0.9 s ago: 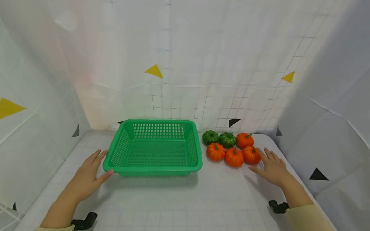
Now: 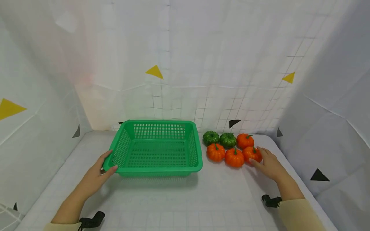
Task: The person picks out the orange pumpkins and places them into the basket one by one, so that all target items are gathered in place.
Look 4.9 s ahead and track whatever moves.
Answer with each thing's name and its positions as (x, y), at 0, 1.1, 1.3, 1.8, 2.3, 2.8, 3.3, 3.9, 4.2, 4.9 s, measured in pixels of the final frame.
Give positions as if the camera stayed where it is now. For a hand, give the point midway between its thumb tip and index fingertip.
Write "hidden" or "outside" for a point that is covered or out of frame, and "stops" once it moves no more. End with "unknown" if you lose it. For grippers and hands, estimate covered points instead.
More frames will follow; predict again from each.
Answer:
orange pumpkin: (252, 155) (252, 156) (252, 156) (253, 157) (256, 154) (246, 151) (229, 148) (206, 149) (194, 147) (169, 144)
right hand: (257, 154) (257, 153) (256, 154) (257, 154) (260, 152) (250, 149) (235, 146) (212, 147) (199, 144) (174, 140)

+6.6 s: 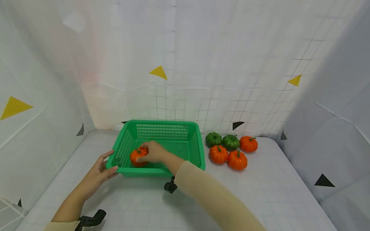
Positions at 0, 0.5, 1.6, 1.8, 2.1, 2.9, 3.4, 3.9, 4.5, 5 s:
right hand: (141, 155) (142, 157) (142, 153) (144, 154) (151, 151) (176, 149) (194, 146) (214, 142) (235, 144) (245, 149)

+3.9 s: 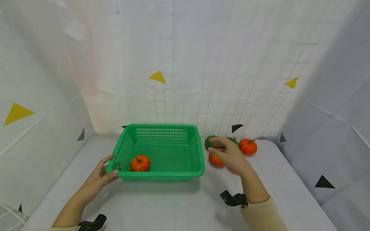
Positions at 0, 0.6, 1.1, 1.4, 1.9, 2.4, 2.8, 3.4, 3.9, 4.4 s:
orange pumpkin: (237, 163) (237, 163) (237, 163) (237, 163) (236, 163) (236, 163) (236, 163) (237, 163) (237, 158) (229, 153)
right hand: (213, 145) (234, 147) (244, 151) (243, 157) (241, 159) (242, 159) (242, 160) (243, 159) (243, 155) (235, 150)

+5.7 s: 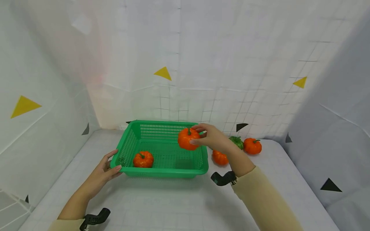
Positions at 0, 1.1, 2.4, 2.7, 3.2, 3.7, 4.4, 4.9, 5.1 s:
orange pumpkin: (189, 139) (165, 137) (165, 143) (164, 144) (159, 146) stops
right hand: (194, 135) (169, 134) (169, 140) (169, 141) (167, 143) (168, 141) (176, 137) (183, 140) (186, 142)

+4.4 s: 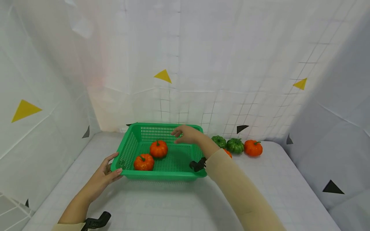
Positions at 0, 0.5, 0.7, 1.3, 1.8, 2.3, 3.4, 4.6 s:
orange pumpkin: (228, 154) (228, 154) (228, 154) (228, 154) (228, 154) (228, 154) (223, 159) (223, 158)
right hand: (176, 139) (183, 143) (187, 145) (201, 150) (211, 154) (220, 155) (231, 156) (229, 155)

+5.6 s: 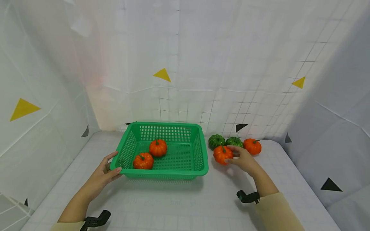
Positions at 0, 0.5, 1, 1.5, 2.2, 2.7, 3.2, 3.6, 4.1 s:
orange pumpkin: (223, 155) (222, 153) (219, 151) (208, 150) (190, 147) (182, 150) (174, 154) (174, 158) (173, 160)
right hand: (229, 154) (228, 151) (225, 150) (214, 150) (196, 146) (186, 147) (178, 152) (178, 154) (178, 157)

